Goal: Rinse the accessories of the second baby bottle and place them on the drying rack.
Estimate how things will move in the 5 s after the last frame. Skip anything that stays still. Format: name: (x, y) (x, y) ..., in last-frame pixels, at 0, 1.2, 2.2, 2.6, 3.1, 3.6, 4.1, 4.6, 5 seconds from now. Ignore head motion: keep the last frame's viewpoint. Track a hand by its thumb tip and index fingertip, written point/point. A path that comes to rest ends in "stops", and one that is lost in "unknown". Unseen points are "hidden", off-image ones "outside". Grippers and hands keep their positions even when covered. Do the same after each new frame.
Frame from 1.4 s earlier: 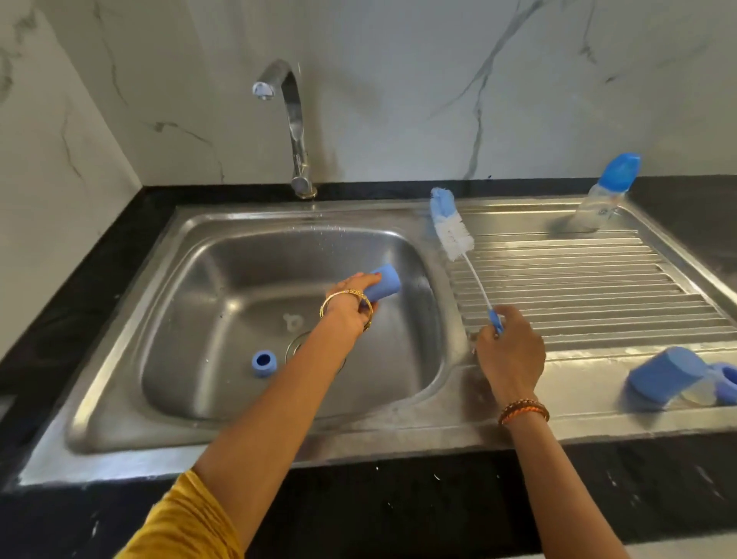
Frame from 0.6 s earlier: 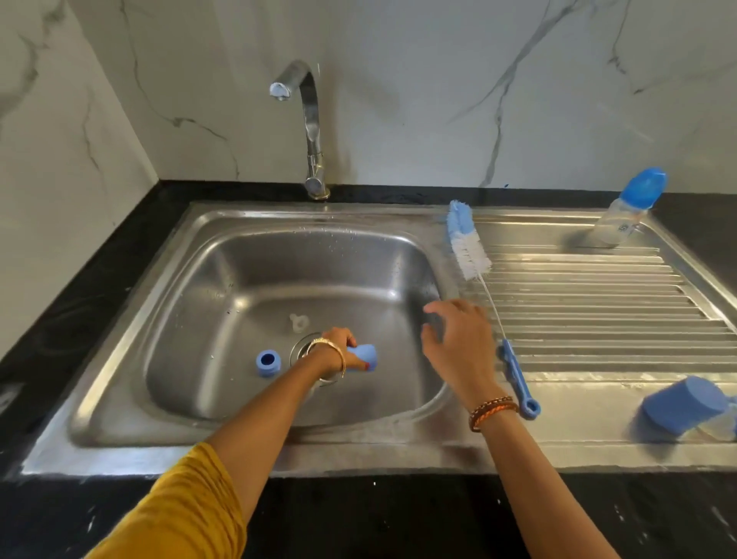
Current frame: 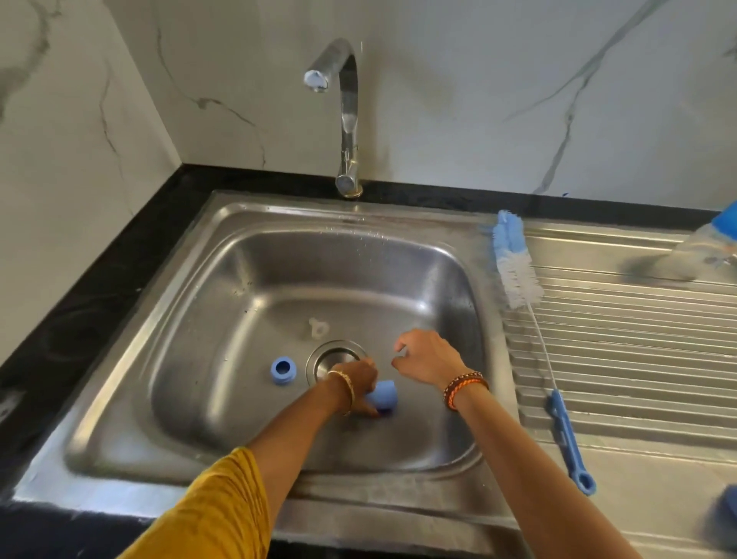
blue bottle cap: (381, 395) (337, 369) stops
clear baby bottle body: hidden (304, 412) (304, 412) (304, 412) (304, 412) (323, 350) (325, 237) stops
chrome faucet handle: (346, 182) (344, 166) (340, 164) (339, 163) (338, 174) stops
left hand: (384, 406)/(363, 387) (308, 237)/(308, 230) (321, 306)/(319, 300) (319, 317)/(315, 310) (323, 398)/(309, 367) (343, 335)/(328, 342) (317, 239)/(323, 226) (311, 243)/(327, 246) (323, 233)/(309, 232)
right hand: (399, 357)/(396, 347) (336, 157)/(347, 174) (341, 166)/(345, 176) (338, 165)/(342, 176) (324, 181)/(370, 166) (363, 300)/(359, 303) (313, 241)/(331, 227) (310, 237)/(337, 213) (331, 231)/(328, 226)

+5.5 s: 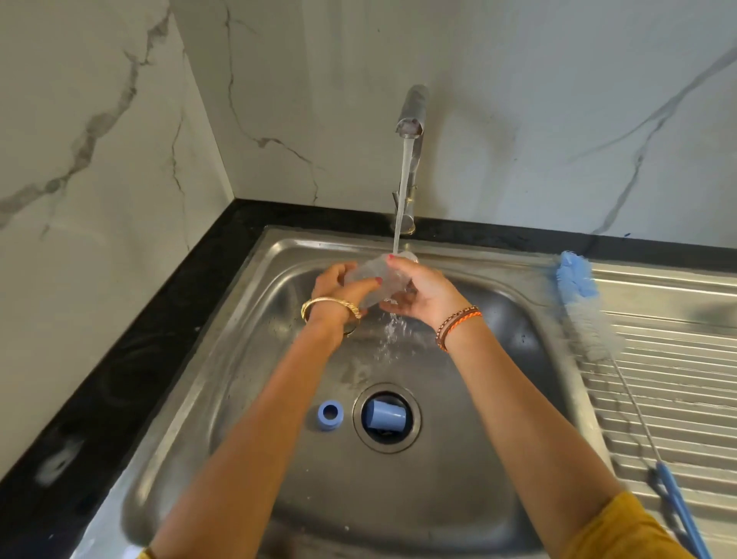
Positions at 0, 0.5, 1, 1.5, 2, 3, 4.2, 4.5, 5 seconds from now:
clear baby bottle body: (379, 280) (391, 268) (399, 267) (390, 254) (391, 259) (413, 272) (398, 262) (388, 298) (426, 339)
left hand: (378, 279)/(361, 268) (371, 266)/(388, 280) (395, 275)/(392, 255) (368, 230)/(367, 243) (380, 257)/(392, 268) (423, 273)/(418, 233) (406, 295)/(388, 266) (398, 305)/(366, 272) (454, 341)/(430, 289)
right hand: (380, 263)/(384, 264) (386, 270)/(391, 234) (413, 253)/(399, 260) (401, 243)/(397, 239) (382, 246)/(389, 220) (410, 288)/(402, 282) (413, 249)/(421, 236) (414, 310)/(407, 318) (418, 364)/(427, 320)

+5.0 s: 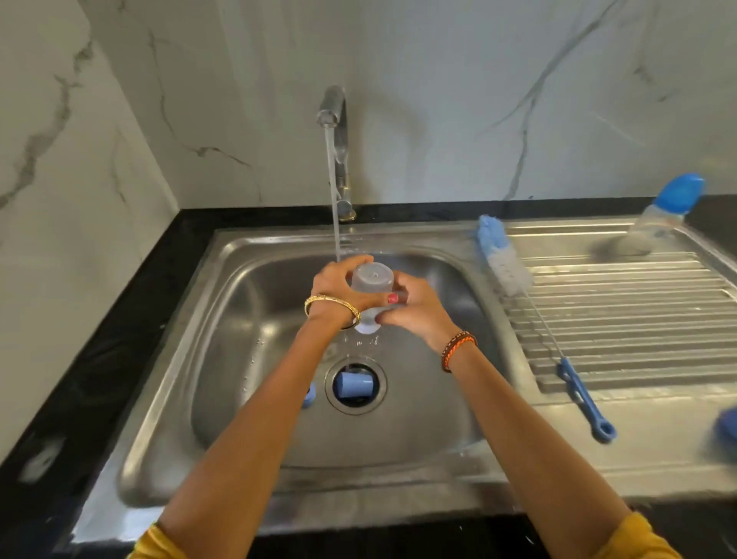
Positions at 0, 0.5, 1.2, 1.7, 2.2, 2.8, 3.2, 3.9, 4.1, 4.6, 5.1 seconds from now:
clear baby bottle body: (371, 295) (436, 303) (532, 328) (587, 323) (651, 304) outside outside outside stops
left hand: (394, 293)/(370, 256) (420, 274)/(425, 282) (479, 294)/(486, 301) (523, 303)/(526, 307) (583, 290)/(577, 293) (719, 316)/(707, 310) (736, 318)/(729, 310) (732, 316)/(724, 307) outside/(730, 308) (662, 261)/(663, 270) (367, 316)/(360, 309)
right hand: (369, 320)/(372, 283) (422, 324)/(440, 263) (533, 356)/(557, 294) (597, 351)/(642, 291) (673, 330)/(727, 274) outside outside outside outside outside (439, 317)/(431, 307)

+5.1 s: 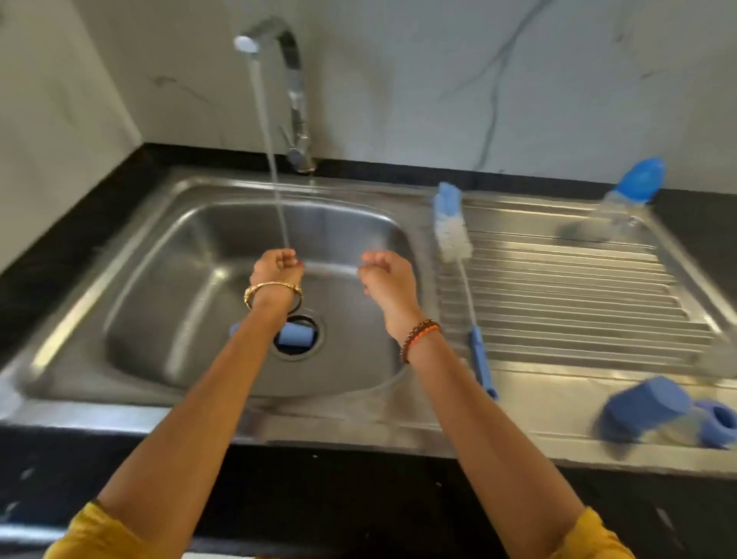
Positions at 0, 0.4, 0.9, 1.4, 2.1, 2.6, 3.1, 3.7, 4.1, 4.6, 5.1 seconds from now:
blue bottle collar ring: (235, 331) (244, 335) (255, 339) (282, 269) (286, 233) (296, 228) (285, 219) (291, 219) (295, 205) (288, 202) (296, 176)
left hand: (300, 264)/(296, 257) (264, 315)/(267, 309) (253, 350)/(249, 325) (279, 263)/(278, 262) (280, 216)/(290, 227) (293, 209)/(292, 215) (288, 221)/(278, 199) (287, 224)/(282, 209) (290, 212)/(276, 188) (294, 217)/(286, 207) (284, 194)/(281, 184)
right hand: (362, 272)/(359, 263) (306, 317)/(306, 308) (265, 338)/(259, 318) (287, 265)/(288, 256) (287, 227)/(284, 226) (304, 221)/(294, 224) (285, 206)/(276, 207) (286, 212)/(277, 208) (299, 203)/(285, 195) (267, 203)/(275, 192) (276, 174)/(276, 154)

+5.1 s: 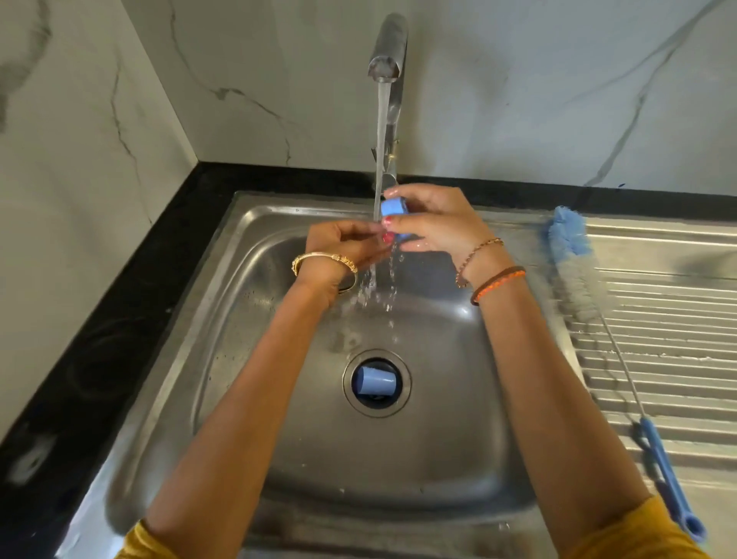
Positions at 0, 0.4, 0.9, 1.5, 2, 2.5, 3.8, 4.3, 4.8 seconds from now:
blue bottle collar ring: (396, 216) (417, 310) (567, 349) outside outside outside hidden hidden hidden
clear silicone bottle nipple: hidden hidden hidden hidden hidden hidden (347, 334) (362, 306) (369, 272)
left hand: (388, 243)/(386, 232) (376, 336)/(374, 327) (519, 350)/(518, 337) outside outside outside (338, 352)/(339, 323) (369, 317)/(365, 297) (364, 275)/(371, 286)
right hand: (382, 221)/(380, 194) (404, 329)/(404, 311) (543, 361)/(560, 336) outside outside outside (358, 335)/(350, 325) (365, 303)/(369, 302) (384, 278)/(380, 275)

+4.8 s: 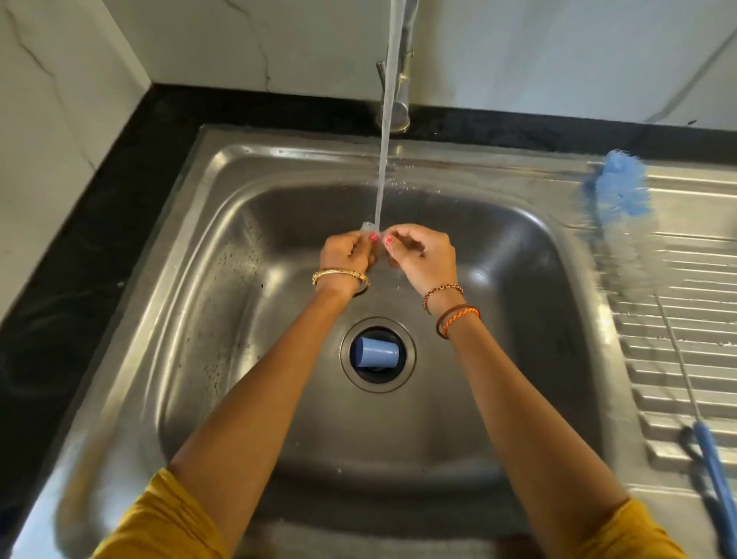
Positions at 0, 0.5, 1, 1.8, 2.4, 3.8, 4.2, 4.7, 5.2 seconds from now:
clear silicone bottle nipple: (370, 232) (374, 224) (379, 213) (379, 200) (429, 266) outside outside stops
left hand: (364, 235)/(373, 248) (375, 241)/(381, 238) (366, 228)/(371, 211) (377, 240)/(370, 231) (396, 291)/(400, 286) outside outside outside (506, 289)/(514, 271)
right hand: (389, 240)/(383, 236) (376, 223)/(374, 219) (375, 230)/(377, 197) (362, 223)/(367, 208) (436, 272)/(432, 258) outside outside outside (556, 306)/(542, 303)

